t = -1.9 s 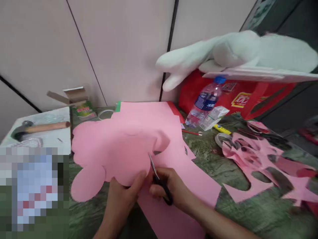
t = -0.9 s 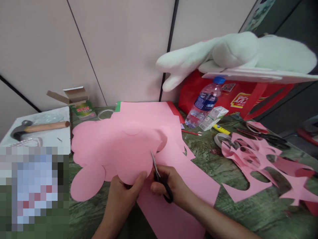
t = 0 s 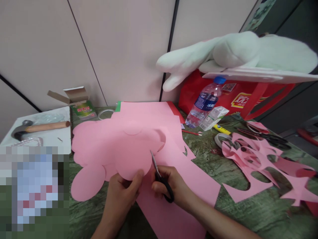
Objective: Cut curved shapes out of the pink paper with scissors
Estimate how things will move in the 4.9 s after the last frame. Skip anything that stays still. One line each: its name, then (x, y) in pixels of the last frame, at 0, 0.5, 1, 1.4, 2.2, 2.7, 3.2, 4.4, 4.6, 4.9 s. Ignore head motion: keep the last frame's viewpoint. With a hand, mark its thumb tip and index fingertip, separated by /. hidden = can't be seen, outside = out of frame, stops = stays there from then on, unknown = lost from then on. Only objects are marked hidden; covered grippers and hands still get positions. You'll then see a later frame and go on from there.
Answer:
black-handled scissors: (160, 177) (158, 180) (159, 178) (159, 177) (160, 177) (160, 177) (160, 177) (161, 182) stops
pink paper oval cutout: (133, 157) (132, 161) (134, 163) (135, 163) (135, 160) (135, 158) (139, 155) (142, 155) (140, 159) (138, 160)
left hand: (144, 170)/(136, 195) (146, 169)/(139, 196) (149, 171)/(142, 195) (150, 171)/(143, 195) (147, 172)/(142, 196) (146, 172)/(139, 196) (147, 169)/(144, 191) (151, 174)/(152, 186) (151, 176)/(152, 189) (148, 171)/(150, 192)
right hand: (147, 187)/(154, 185) (147, 194)/(151, 187) (149, 197)/(154, 182) (151, 194)/(153, 181) (150, 191)/(154, 182) (147, 187)/(152, 183) (148, 183)/(153, 184) (147, 190)/(154, 186) (145, 196)/(155, 190) (146, 194)/(154, 188)

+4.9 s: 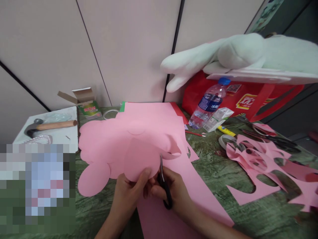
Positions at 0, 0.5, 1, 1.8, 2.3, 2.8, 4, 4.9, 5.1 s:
left hand: (151, 169)/(153, 190) (151, 169)/(155, 193) (151, 169)/(148, 195) (150, 168)/(148, 195) (148, 168)/(146, 195) (147, 166)/(145, 194) (152, 169)/(141, 192) (151, 169)/(140, 190) (149, 168)/(139, 191)
right hand: (150, 190)/(157, 186) (154, 189)/(154, 183) (156, 188)/(154, 183) (155, 187)/(157, 181) (154, 187)/(158, 183) (150, 186)/(157, 184) (149, 195)/(158, 185) (148, 190)/(156, 187) (149, 189)/(156, 186)

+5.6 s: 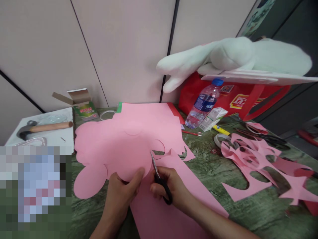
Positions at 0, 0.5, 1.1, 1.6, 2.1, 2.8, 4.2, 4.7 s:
left hand: (145, 167)/(135, 192) (141, 166)/(135, 193) (147, 168)/(138, 196) (147, 169)/(141, 197) (147, 168)/(141, 196) (143, 167)/(136, 193) (147, 169)/(139, 196) (146, 168)/(138, 194)

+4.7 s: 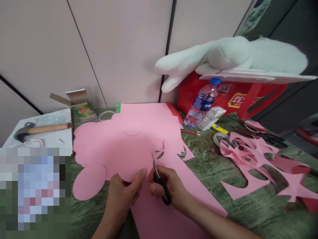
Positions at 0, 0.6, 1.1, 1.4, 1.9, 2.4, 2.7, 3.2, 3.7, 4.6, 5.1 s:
left hand: (146, 168)/(138, 194) (145, 169)/(135, 195) (145, 168)/(141, 196) (148, 170)/(144, 196) (148, 170)/(145, 199) (147, 170)/(144, 198) (147, 170)/(145, 198) (149, 171)/(144, 199) (149, 170)/(145, 198) (145, 169)/(140, 195) (142, 167)/(140, 191)
right hand: (146, 188)/(152, 183) (146, 187)/(153, 186) (145, 193)/(150, 183) (147, 190)/(151, 180) (145, 197)/(151, 179) (145, 197)/(151, 179) (144, 198)/(151, 180) (144, 197)/(150, 180) (146, 188)/(150, 180) (146, 188)/(153, 183) (145, 191)/(153, 185)

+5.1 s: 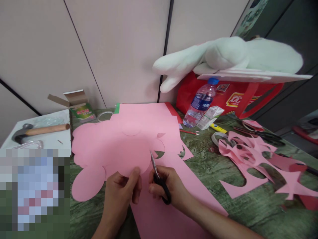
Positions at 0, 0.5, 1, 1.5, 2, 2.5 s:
left hand: (141, 167)/(139, 191) (145, 171)/(139, 200) (146, 171)/(140, 199) (144, 169)/(137, 200) (143, 169)/(136, 195) (144, 171)/(137, 199)

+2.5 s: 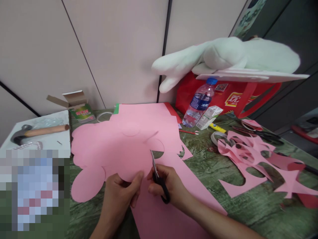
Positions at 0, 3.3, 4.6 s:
black-handled scissors: (158, 177) hidden (171, 179)
pink paper oval cutout: (134, 160) (143, 186) hidden
large pink paper sheet: (173, 204) (164, 165) (130, 150)
left hand: (144, 171)/(136, 199) (139, 146)/(132, 148) (143, 160)/(130, 170)

